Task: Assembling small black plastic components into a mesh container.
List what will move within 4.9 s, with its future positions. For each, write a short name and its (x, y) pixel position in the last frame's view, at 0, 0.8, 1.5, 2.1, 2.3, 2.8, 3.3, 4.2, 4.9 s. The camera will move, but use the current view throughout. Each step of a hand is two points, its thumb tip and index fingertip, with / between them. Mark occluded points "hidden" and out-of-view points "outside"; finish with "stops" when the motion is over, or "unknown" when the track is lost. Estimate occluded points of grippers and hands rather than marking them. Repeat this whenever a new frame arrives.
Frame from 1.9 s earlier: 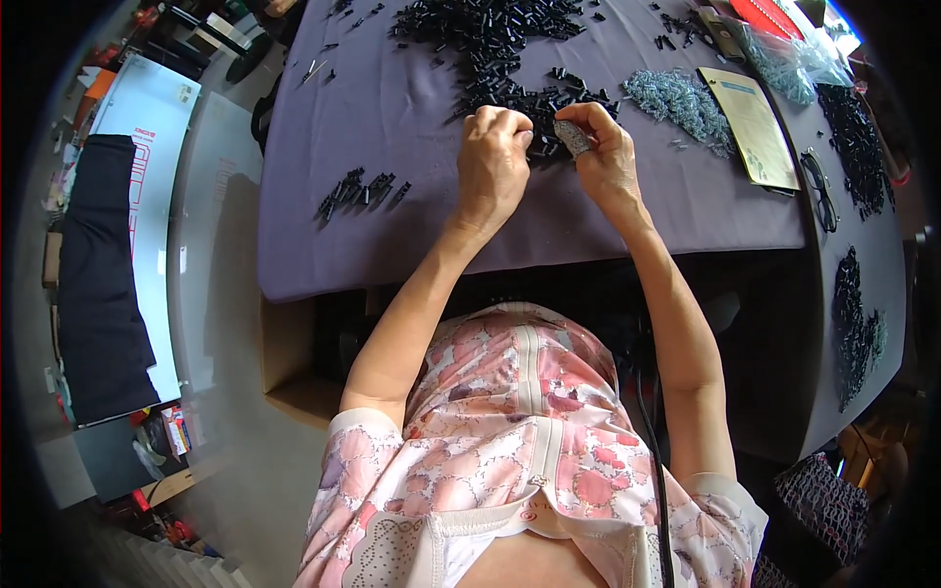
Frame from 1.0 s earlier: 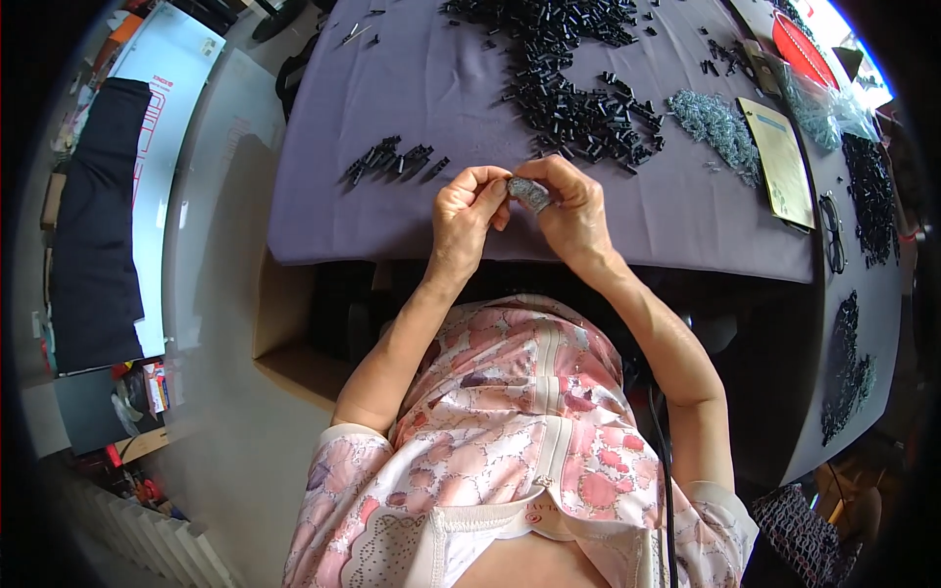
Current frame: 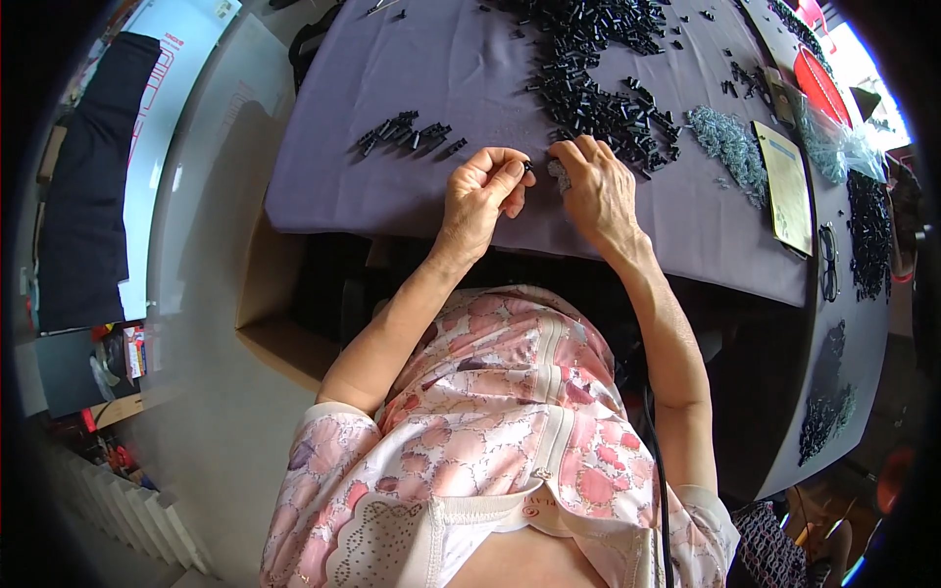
left hand: (518, 161)/(525, 160) (522, 163)/(531, 163) (531, 171)/(534, 175) (533, 174)/(539, 172) (533, 178)/(538, 174) (533, 175)/(538, 174) (528, 166)/(535, 163) (534, 161)/(550, 168) (530, 170)/(544, 169)
right hand: (570, 173)/(560, 153) (552, 174)/(544, 154) (556, 187)/(545, 173) (554, 183)/(547, 173) (560, 188)/(550, 174) (550, 185)/(541, 170) (538, 192)/(536, 156) (544, 188)/(543, 147) (546, 194)/(542, 157)

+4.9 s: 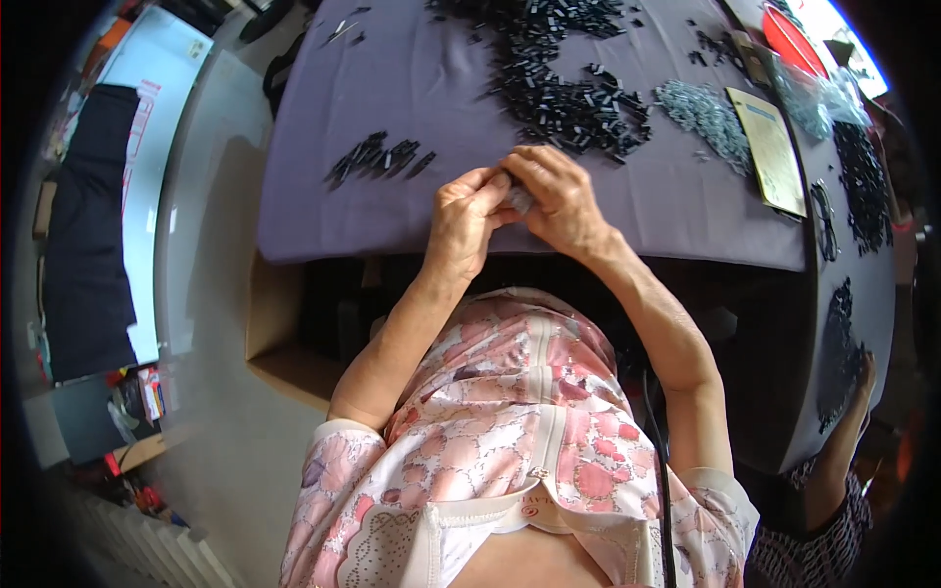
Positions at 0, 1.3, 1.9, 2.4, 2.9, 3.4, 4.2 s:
left hand: (500, 174)/(514, 171) (422, 167)/(416, 152) (503, 172)/(502, 161) (549, 154)/(543, 140) (544, 168)/(551, 148) (541, 172)/(545, 149) (544, 170)/(547, 159)
right hand: (520, 195)/(509, 159) (720, 160)/(711, 147) (699, 151)/(696, 135) (656, 131)/(654, 113) (589, 127)/(576, 101) (594, 154)/(575, 127) (582, 160)/(569, 139)

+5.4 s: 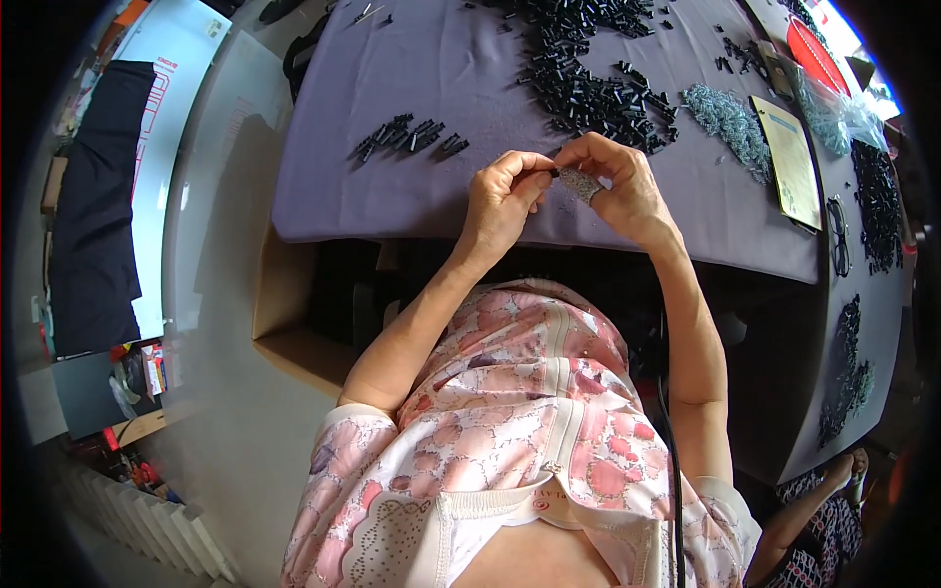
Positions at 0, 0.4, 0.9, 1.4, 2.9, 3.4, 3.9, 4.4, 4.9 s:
small black plastic barrel: (553, 172) (541, 156) (540, 175) (534, 178) (541, 159) (544, 163) (554, 166) (550, 171) (548, 157)
left hand: (547, 175)/(552, 167) (538, 159)/(540, 149) (532, 161)/(533, 163) (528, 165)/(531, 161) (525, 160)/(529, 154) (525, 161)/(531, 155) (546, 167)/(551, 163) (547, 170)/(554, 170) (539, 161)/(548, 159)
right hand: (582, 185)/(561, 161) (581, 184)/(559, 155) (568, 189)/(550, 165) (576, 179)/(564, 158) (573, 171)/(555, 144) (575, 171)/(552, 150) (592, 175)/(560, 152) (586, 178)/(551, 157) (562, 187)/(541, 129)

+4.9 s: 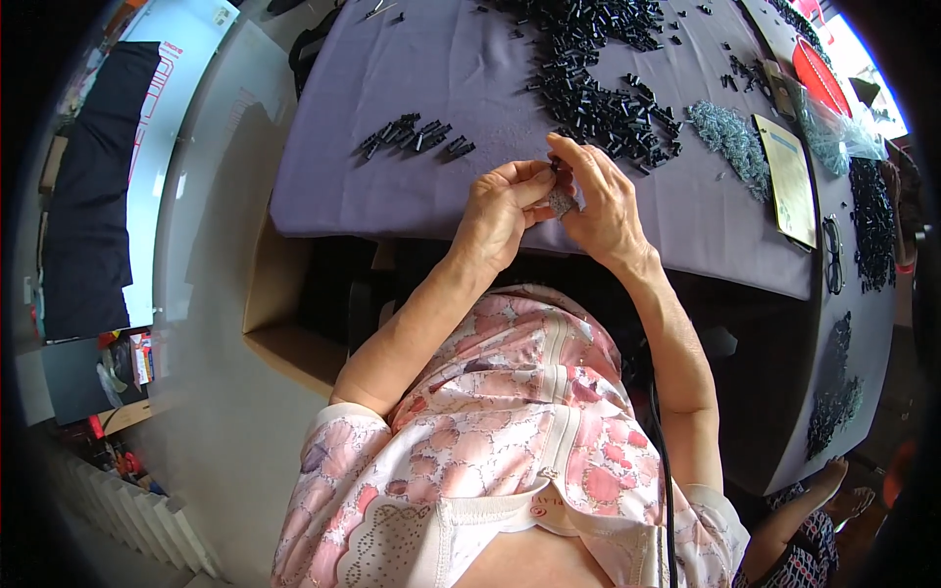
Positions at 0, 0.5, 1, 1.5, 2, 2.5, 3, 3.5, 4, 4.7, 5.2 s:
small black plastic barrel: (556, 165) (560, 169) (556, 168) (533, 161) (475, 151) (469, 157) stops
left hand: (545, 168)/(554, 166) (551, 172)/(561, 171) (549, 171)/(564, 171) (524, 164)/(527, 165) (469, 156)/(463, 149) (580, 168)/(580, 161) (630, 167)/(633, 167) (586, 169)/(586, 167) (579, 171)/(577, 165) (573, 147)/(580, 141) (577, 163)/(581, 160)
right hand: (566, 195)/(550, 137) (572, 195)/(557, 148) (567, 195)/(554, 153) (596, 173)/(582, 135) (727, 177)/(718, 163) (708, 150)/(707, 137) (678, 157)/(679, 136) (620, 171)/(610, 149) (631, 162)/(626, 142) (620, 162)/(617, 145) (595, 168)/(594, 152)

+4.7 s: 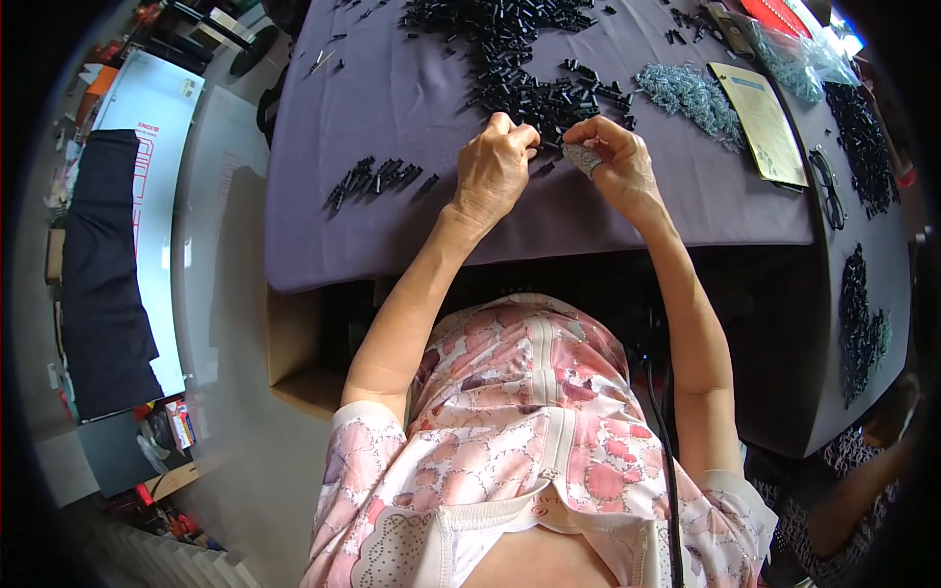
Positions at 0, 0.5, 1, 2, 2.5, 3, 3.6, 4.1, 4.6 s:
small black plastic barrel: hidden (533, 162) (514, 179) (509, 179) (506, 178) (511, 176) (515, 179) stops
left hand: (528, 150)/(532, 142) (530, 166)/(533, 162) (500, 168)/(502, 166) (483, 170)/(486, 164) (492, 172)/(497, 165) (496, 173)/(500, 168) (499, 177)/(501, 168) (515, 183)/(514, 175) (515, 184)/(508, 171)
right hand: (577, 153)/(568, 137) (549, 166)/(543, 152) (538, 188)/(526, 170) (539, 201)/(502, 173) (574, 175)/(552, 156) (557, 195)/(536, 170) (554, 196)/(528, 172) (569, 189)/(535, 166) (567, 185)/(536, 162)

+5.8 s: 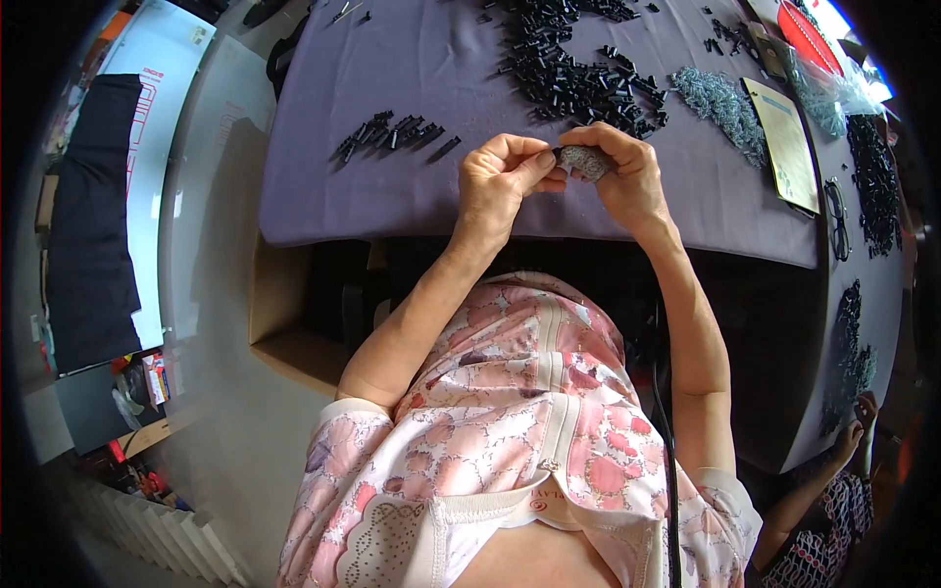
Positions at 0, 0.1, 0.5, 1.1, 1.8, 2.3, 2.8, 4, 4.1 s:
small black plastic barrel: (557, 153) (560, 153) (556, 147) (560, 154) hidden hidden (489, 142) (453, 137) (453, 137)
left hand: (548, 153)/(545, 148) (550, 151)/(551, 147) (548, 153)/(554, 150) (552, 160)/(559, 157) (543, 157)/(556, 161) (533, 148)/(549, 154) (490, 149)/(478, 148) (574, 134)/(572, 125) (570, 138)/(567, 131)
right hand: (583, 169)/(564, 142) (589, 164)/(567, 136) (576, 169)/(554, 131) (556, 176)/(549, 133) (551, 176)/(545, 144) (554, 176)/(540, 134) (713, 131)/(702, 112) (704, 136)/(701, 124) (711, 128)/(710, 116)

